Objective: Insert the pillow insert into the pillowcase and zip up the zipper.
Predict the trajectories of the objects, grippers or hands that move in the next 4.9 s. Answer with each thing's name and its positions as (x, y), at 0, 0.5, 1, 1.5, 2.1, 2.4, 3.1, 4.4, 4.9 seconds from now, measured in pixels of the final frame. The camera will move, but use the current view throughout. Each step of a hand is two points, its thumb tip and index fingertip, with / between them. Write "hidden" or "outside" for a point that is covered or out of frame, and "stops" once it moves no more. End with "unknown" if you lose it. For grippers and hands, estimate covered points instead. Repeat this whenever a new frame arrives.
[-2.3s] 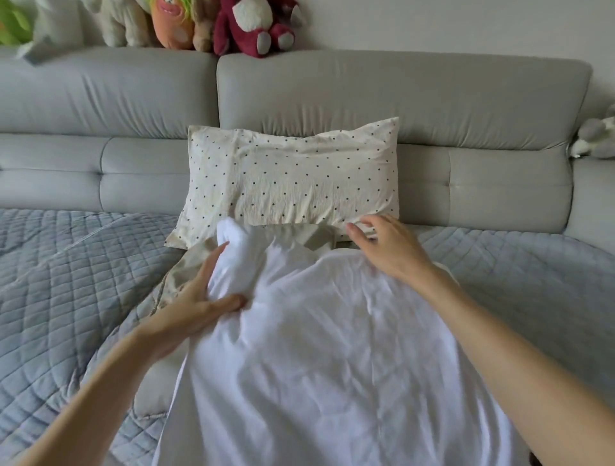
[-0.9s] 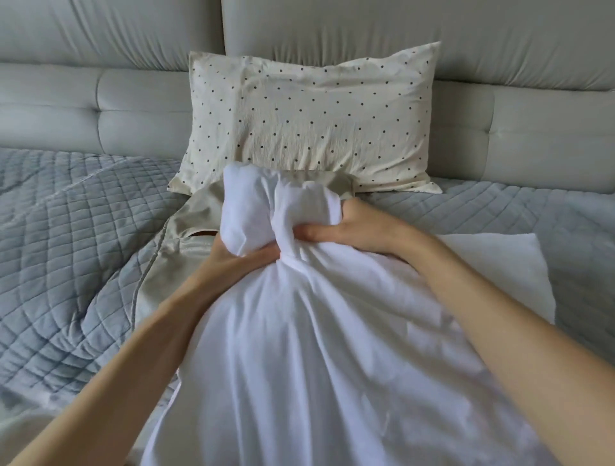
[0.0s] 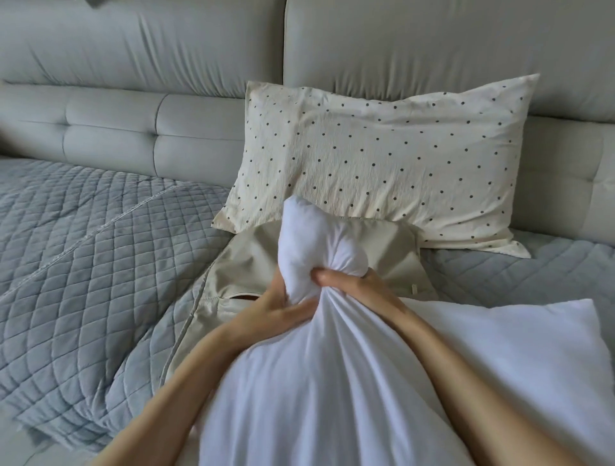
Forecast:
white pillow insert: (370, 375) (363, 374) (334, 361) (345, 373) (369, 398) (392, 408) (439, 444) hidden hidden
beige and orange pillowcase: (245, 274) (251, 259) (361, 233) (339, 242) (346, 242) (368, 228) (384, 201) (370, 193) (374, 184)
left hand: (328, 306)/(319, 257) (259, 287)/(260, 297) (218, 248)/(232, 247) (268, 234)/(251, 226) (263, 233)/(282, 239) (354, 279)/(325, 260) (371, 201)/(377, 194) (372, 234)/(397, 218) (391, 243)/(386, 215)
right hand: (311, 276)/(315, 276) (344, 232)/(356, 221) (251, 252)/(275, 234) (284, 272)/(304, 273) (340, 285)/(356, 282) (403, 268)/(425, 286) (394, 277)/(396, 251) unknown

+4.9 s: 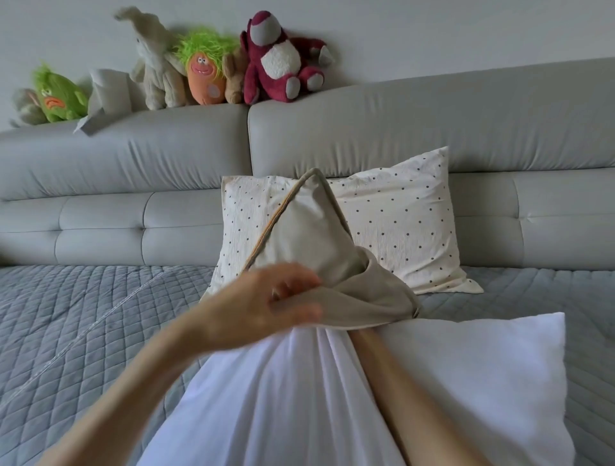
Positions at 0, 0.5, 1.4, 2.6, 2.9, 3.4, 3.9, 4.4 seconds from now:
white pillow insert: hidden hidden (348, 418) (354, 425) (344, 425) (361, 432) (346, 422) (437, 361)
beige and orange pillowcase: (322, 259) (309, 262) (284, 295) (310, 250) (367, 268) (332, 260) (369, 277) (278, 235)
left hand: (321, 313)/(323, 290) (283, 283)/(280, 300) (258, 291)/(253, 283) (424, 244)/(443, 254) (375, 283)/(368, 282) (404, 291)/(409, 288) (366, 309)/(361, 280) (347, 220)/(351, 226)

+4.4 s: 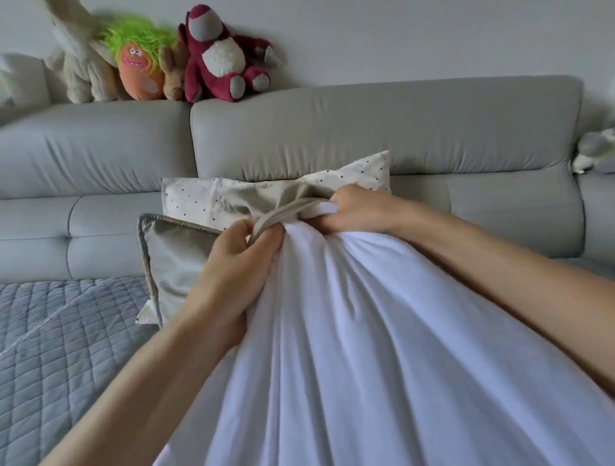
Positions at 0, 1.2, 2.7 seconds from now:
white pillow insert: (370, 360) (355, 381) (341, 383)
beige and orange pillowcase: (207, 245) (173, 399) (145, 410)
left hand: (279, 227)/(286, 232) (254, 287)/(242, 288) (263, 285)/(267, 276)
right hand: (301, 223)/(324, 228) (243, 348)/(257, 332) (293, 294)/(297, 281)

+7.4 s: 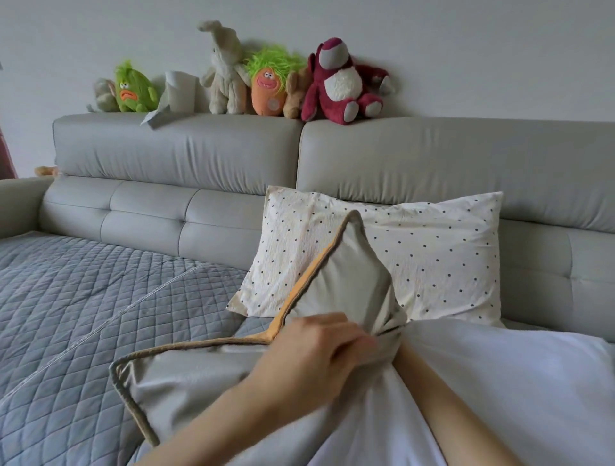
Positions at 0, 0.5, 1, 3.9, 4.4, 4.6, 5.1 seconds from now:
white pillow insert: (461, 389) hidden hidden (399, 437) (458, 396) (447, 410) (407, 461)
beige and orange pillowcase: (293, 331) (318, 365) (294, 357) (255, 348) (273, 340) (277, 334) (285, 323)
left hand: (376, 335)/(360, 350) (302, 354)/(291, 368) (347, 383)/(328, 346) (273, 317)/(274, 314) (388, 384)/(395, 376) unknown

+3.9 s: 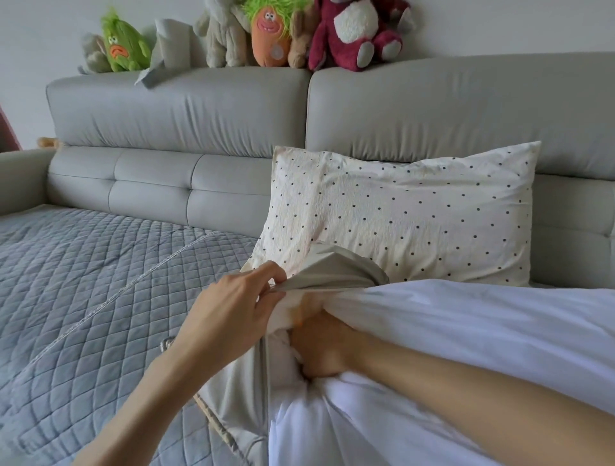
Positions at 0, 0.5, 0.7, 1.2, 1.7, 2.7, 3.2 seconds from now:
white pillow insert: (423, 404) (490, 363) (478, 378) (438, 433) (436, 397) outside (531, 463)
beige and orange pillowcase: (269, 317) (288, 308) (292, 302) (300, 290) (279, 301) (405, 307) (349, 332)
left hand: (287, 284)/(288, 280) (419, 355)/(428, 346) unknown
right hand: (293, 357)/(297, 341) (498, 446)/(495, 462) unknown

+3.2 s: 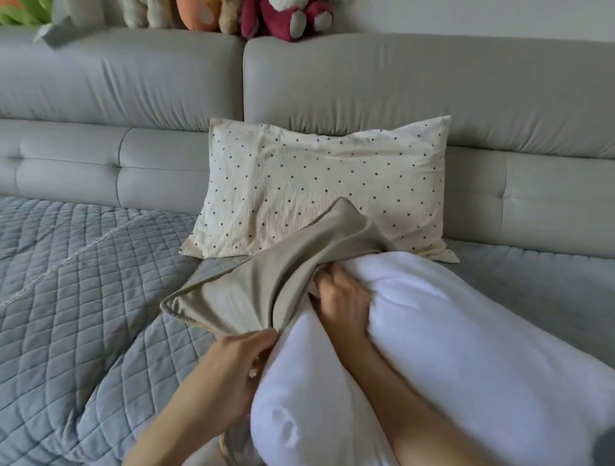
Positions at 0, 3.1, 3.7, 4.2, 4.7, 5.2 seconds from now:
white pillow insert: (423, 365) (496, 382) (454, 370) (466, 347) (264, 418) (221, 412)
beige and orange pillowcase: (274, 279) (440, 161) (337, 182) (322, 181) (324, 212) (256, 249)
left hand: (269, 369)/(266, 380) (373, 243)/(382, 234) (284, 256)/(315, 197) (276, 283)/(315, 225) (219, 255)/(228, 251) (211, 254)/(214, 226)
right hand: (311, 288)/(316, 292) (456, 203)/(482, 223) (317, 262)/(337, 219) (397, 243)/(400, 254) (216, 349)/(241, 287) (185, 368)/(204, 322)

